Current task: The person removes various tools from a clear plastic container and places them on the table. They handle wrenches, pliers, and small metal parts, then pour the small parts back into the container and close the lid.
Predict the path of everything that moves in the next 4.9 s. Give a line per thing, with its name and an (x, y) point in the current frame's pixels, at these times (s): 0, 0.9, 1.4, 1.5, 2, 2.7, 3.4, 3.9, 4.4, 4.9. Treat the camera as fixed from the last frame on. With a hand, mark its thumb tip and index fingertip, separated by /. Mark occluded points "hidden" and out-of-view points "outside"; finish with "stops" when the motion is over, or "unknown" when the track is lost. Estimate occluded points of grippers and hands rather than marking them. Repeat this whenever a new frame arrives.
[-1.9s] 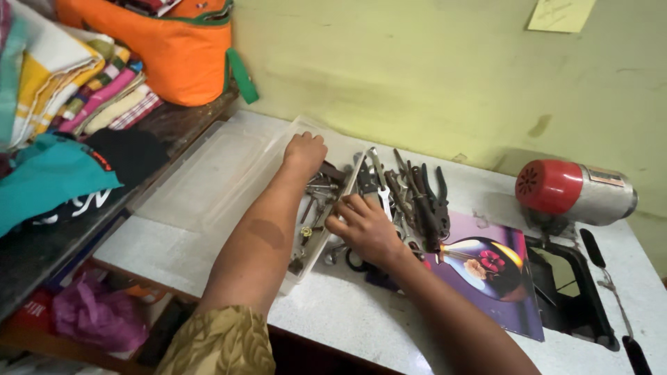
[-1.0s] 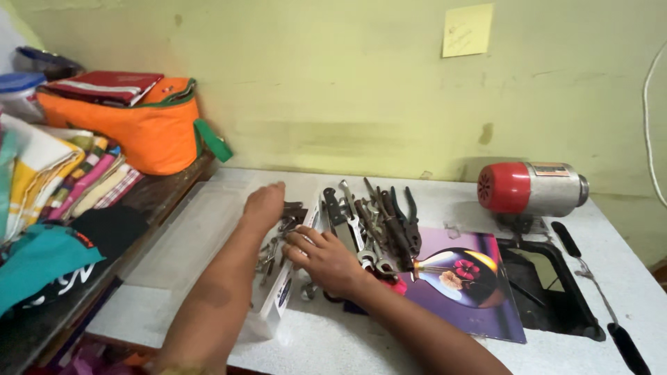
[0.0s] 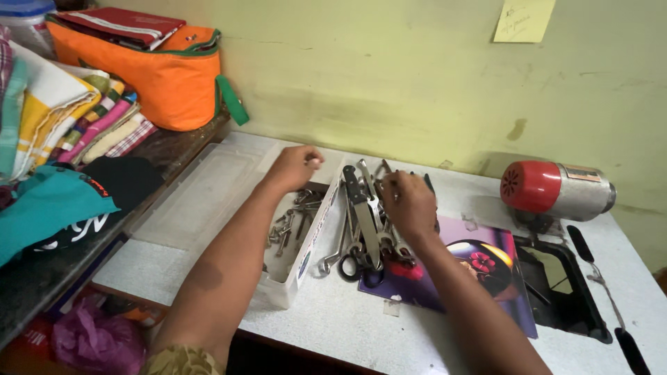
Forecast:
clear plastic container: (292, 227) (291, 225) (287, 225) (291, 224) (291, 224) (291, 224) (282, 226) (280, 215) (278, 209) (278, 207)
short dark metal bar tool: (316, 187) (317, 191) (305, 180) (302, 165) (391, 180) (401, 191) hidden hidden hidden hidden
left hand: (317, 162)/(320, 161) (304, 194)/(302, 187) (291, 168)/(289, 167) (286, 154)/(288, 151) (378, 170)/(395, 150) (355, 208)/(352, 182) (253, 199)/(254, 163) (275, 170)/(290, 144) (267, 176)/(287, 146) (261, 175)/(282, 146)
right hand: (386, 183)/(390, 184) (321, 234)/(317, 212) (324, 232)/(311, 211) (330, 220)/(318, 194) (374, 185)/(391, 161) (394, 205)/(412, 201) (321, 249)/(311, 234) (324, 253)/(308, 238) (310, 233)/(298, 229) (256, 268)/(254, 260)

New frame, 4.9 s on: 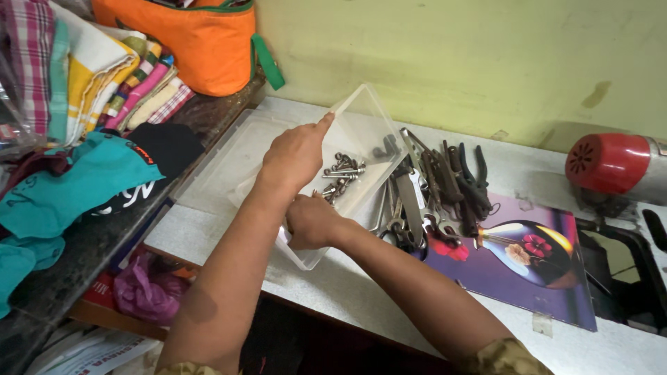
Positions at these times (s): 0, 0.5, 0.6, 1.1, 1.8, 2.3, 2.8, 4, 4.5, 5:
clear plastic container: (323, 179) (323, 179) (323, 178) (326, 179) (326, 181) (305, 186) (266, 187) stops
small bunch of dark screws: hidden hidden hidden hidden (333, 182) (314, 166) (350, 188) (347, 201) stops
bunch of small nuts and bolts: (336, 182) (322, 199) (321, 197) (310, 213) (243, 239) stops
left hand: (305, 145)/(328, 113) (307, 146)/(329, 114) (310, 143)/(330, 114) (311, 144)/(329, 113) (331, 150)/(351, 133) (277, 151)/(279, 137) (246, 150)/(246, 135) (252, 159)/(260, 124) (233, 155)/(241, 124) (237, 156)/(244, 122)
right hand: (298, 240)/(296, 232) (335, 180)/(349, 152) (324, 187)/(347, 146) (300, 224)/(316, 180) (326, 193)/(327, 188) (310, 172)/(308, 163) (358, 188)/(350, 185) (260, 214)/(261, 208) (352, 146)/(357, 143) (352, 179)/(348, 175)

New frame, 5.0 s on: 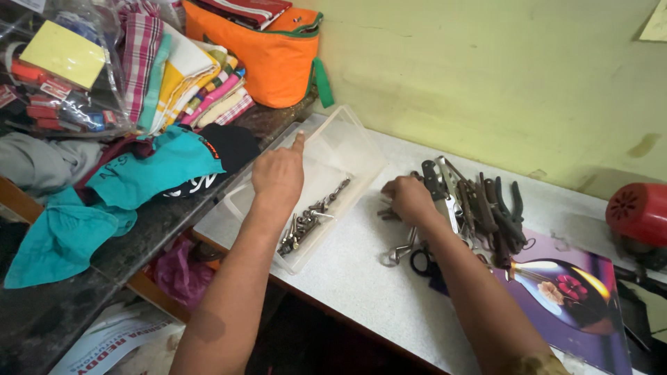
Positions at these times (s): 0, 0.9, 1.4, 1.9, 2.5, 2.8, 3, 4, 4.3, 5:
clear plastic container: (308, 190) (321, 200) (304, 195) (304, 193) (305, 197) (308, 194) (308, 195) (312, 195) stops
left hand: (288, 161)/(298, 132) (310, 168)/(316, 143) (286, 164)/(290, 144) (281, 167)/(284, 140) (287, 168)/(290, 141) (294, 168)/(297, 141) (297, 170)/(301, 141) (302, 166)/(305, 140) (303, 172)/(305, 142) (304, 163)/(309, 140)
right hand: (387, 195)/(383, 191) (333, 223)/(331, 210) (397, 185)/(392, 172) (367, 200)/(366, 188) (380, 196)/(378, 194) (323, 228)/(313, 225) (316, 237)/(316, 231) (308, 237)/(310, 210) (298, 256)/(292, 225) (307, 235)/(310, 227)

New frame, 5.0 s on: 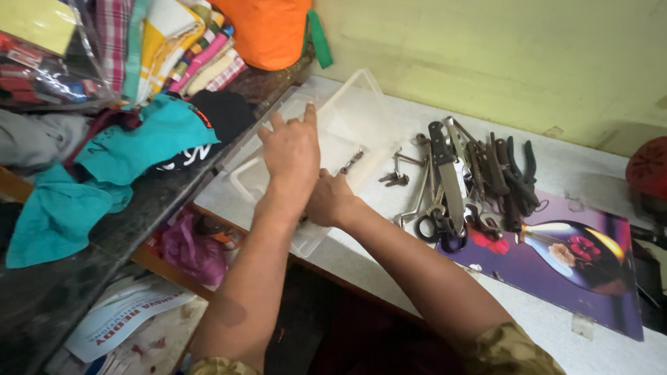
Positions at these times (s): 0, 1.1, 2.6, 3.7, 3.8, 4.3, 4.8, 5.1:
left hand: (303, 131)/(308, 105) (287, 130)/(292, 105) (285, 131)/(290, 107) (297, 133)/(300, 108) (297, 133)/(301, 108) (291, 131)/(295, 108) (294, 130)/(296, 106) (301, 134)/(301, 107)
right hand: (310, 207)/(314, 199) (411, 165)/(407, 162) (413, 162)/(418, 156) (292, 224)/(295, 208) (303, 220)/(305, 209) (409, 140)/(409, 142) (331, 183)/(331, 172) (298, 206)/(306, 183)

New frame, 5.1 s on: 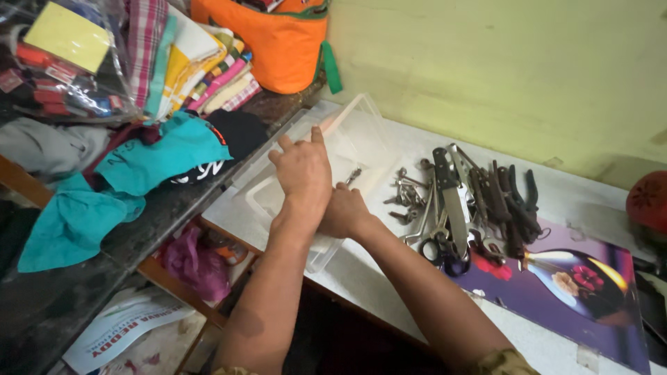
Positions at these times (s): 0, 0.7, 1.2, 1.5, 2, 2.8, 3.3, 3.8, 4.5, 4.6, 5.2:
right hand: (305, 224)/(314, 202) (324, 216)/(319, 214) (393, 194)/(391, 186) (406, 188)/(404, 185) (298, 243)/(294, 232) (377, 187)/(375, 175) (371, 175)/(371, 167) (312, 226)/(319, 215) (365, 201)/(361, 197) (371, 191)/(367, 188) (402, 190)/(397, 186)

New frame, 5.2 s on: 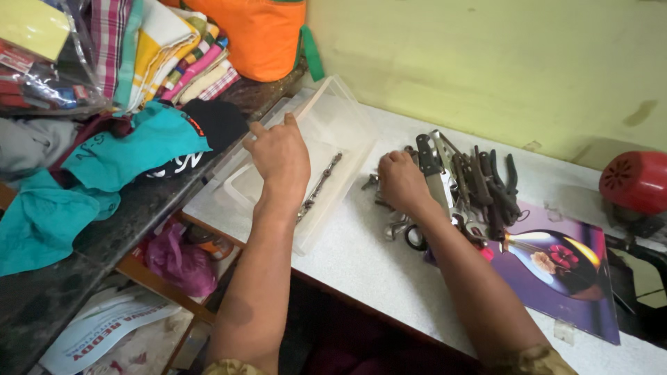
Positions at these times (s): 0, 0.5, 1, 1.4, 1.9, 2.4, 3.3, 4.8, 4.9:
clear plastic container: (302, 166) (308, 172) (313, 171) (307, 170) (308, 169) (312, 170) (317, 159) (331, 167) (330, 165)
bunch of small nuts and bolts: (315, 193) (326, 176) (326, 181) (316, 199) (317, 202) (319, 203) (380, 179) (397, 189) (397, 189)
left hand: (286, 137)/(287, 119) (296, 143)/(293, 124) (309, 150)/(299, 124) (293, 139)/(293, 119) (296, 141)/(296, 118) (298, 138)/(298, 117) (316, 133)/(309, 114) (315, 142)/(323, 126) (316, 139)/(323, 124)
right hand: (386, 176)/(381, 173) (317, 197)/(337, 158) (305, 196)/(311, 179) (305, 208)/(309, 200) (301, 213)/(305, 201) (303, 217)/(304, 200) (380, 176)/(365, 167) (296, 222)/(291, 206) (288, 237)/(284, 220)

